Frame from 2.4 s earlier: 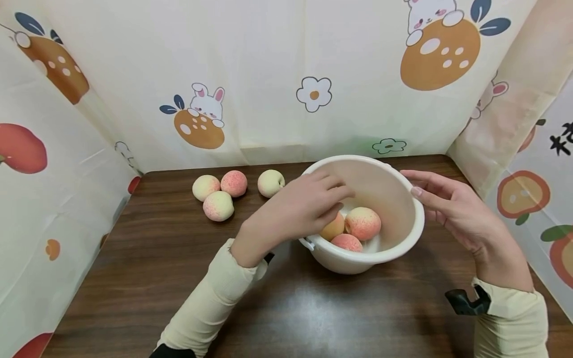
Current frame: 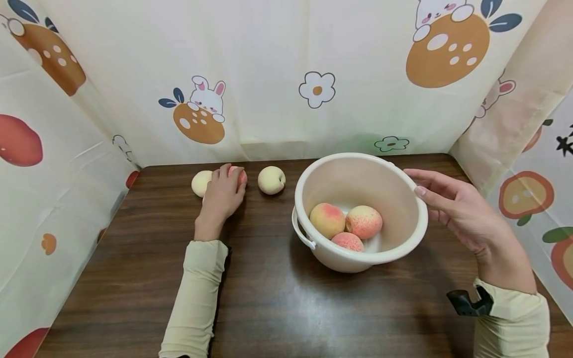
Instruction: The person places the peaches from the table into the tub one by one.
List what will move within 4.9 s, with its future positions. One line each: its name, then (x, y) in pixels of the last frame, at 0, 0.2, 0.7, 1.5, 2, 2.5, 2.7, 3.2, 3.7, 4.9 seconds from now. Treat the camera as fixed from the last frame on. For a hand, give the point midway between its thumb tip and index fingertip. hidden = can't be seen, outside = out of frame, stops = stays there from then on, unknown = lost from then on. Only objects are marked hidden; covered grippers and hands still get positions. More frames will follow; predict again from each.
red speckled peach: (235, 179) (235, 180) (244, 186) (248, 187) (247, 185) (246, 179) (248, 177) (252, 177) (258, 178) (279, 175)
left hand: (241, 176) (243, 176) (250, 178) (257, 186) (255, 184) (256, 178) (257, 177) (262, 179) (269, 179) (291, 177)

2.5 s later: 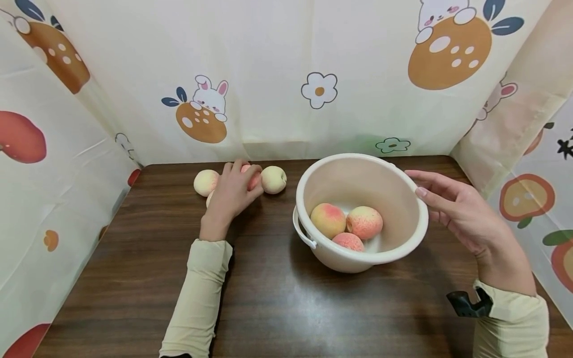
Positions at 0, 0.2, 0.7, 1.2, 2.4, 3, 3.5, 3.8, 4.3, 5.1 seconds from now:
red speckled peach: (248, 178) (249, 176) (253, 177) (259, 177) (281, 174) (314, 183) (330, 195) (331, 203) (331, 220) (332, 227)
left hand: (257, 177) (259, 177) (264, 179) (271, 179) (293, 177) (328, 189) (344, 204) (344, 213) (340, 225) (342, 236)

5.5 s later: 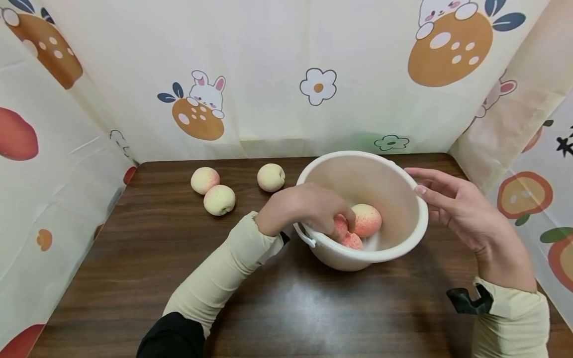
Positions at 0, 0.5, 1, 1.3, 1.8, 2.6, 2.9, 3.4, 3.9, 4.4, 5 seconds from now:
pale yellow peach with pink blush: (271, 177) (271, 177) (271, 177) (271, 177) (273, 176) (274, 175) (274, 176) (275, 174) (274, 163) (277, 155) (294, 158)
left hand: (345, 236) (358, 221) (356, 191) (329, 164) (294, 150) (285, 169) (285, 170) (285, 169) (287, 160) (291, 152) (307, 154)

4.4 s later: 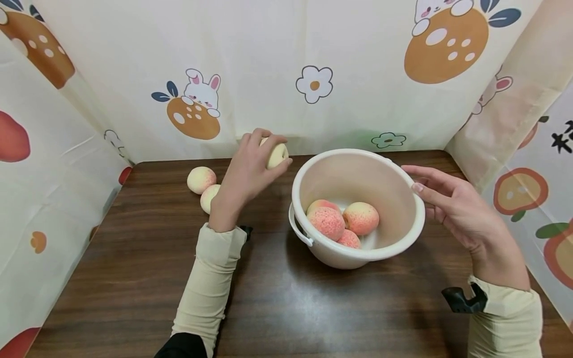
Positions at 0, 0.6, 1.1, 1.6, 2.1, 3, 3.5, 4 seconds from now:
pale yellow peach with pink blush: (273, 154) (290, 157) (306, 160) (348, 181) (374, 210) (376, 232) (372, 230) (372, 230)
left hand: (287, 151) (304, 153) (323, 158) (365, 186) (391, 224) (390, 227) (390, 220) (357, 190)

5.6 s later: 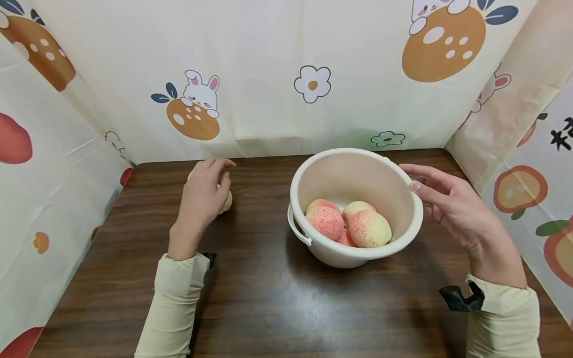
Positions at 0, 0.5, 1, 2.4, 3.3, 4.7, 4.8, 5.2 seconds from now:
pale yellow peach with pink blush: (221, 200) (219, 200) (220, 203) (231, 194) (253, 188) (343, 175) (348, 178) (351, 184)
left hand: (229, 171) (222, 187) (225, 192) (240, 188) (264, 183) (355, 179) (360, 182) (364, 190)

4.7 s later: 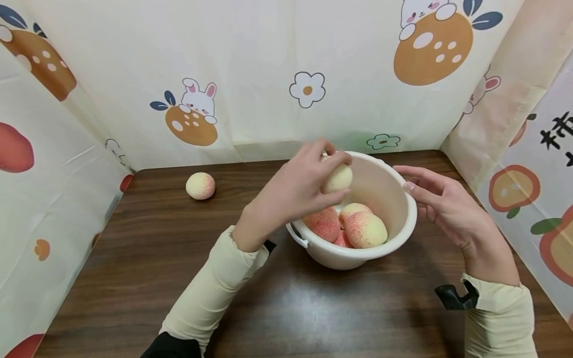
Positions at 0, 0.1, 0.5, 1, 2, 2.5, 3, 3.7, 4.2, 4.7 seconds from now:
pale yellow peach with pink blush: (335, 176) (340, 179) (344, 186) (339, 193) stops
left hand: (348, 180) (353, 183) (358, 191) (352, 199) (345, 195) (346, 193) (345, 193) (337, 171) (306, 163) (269, 154)

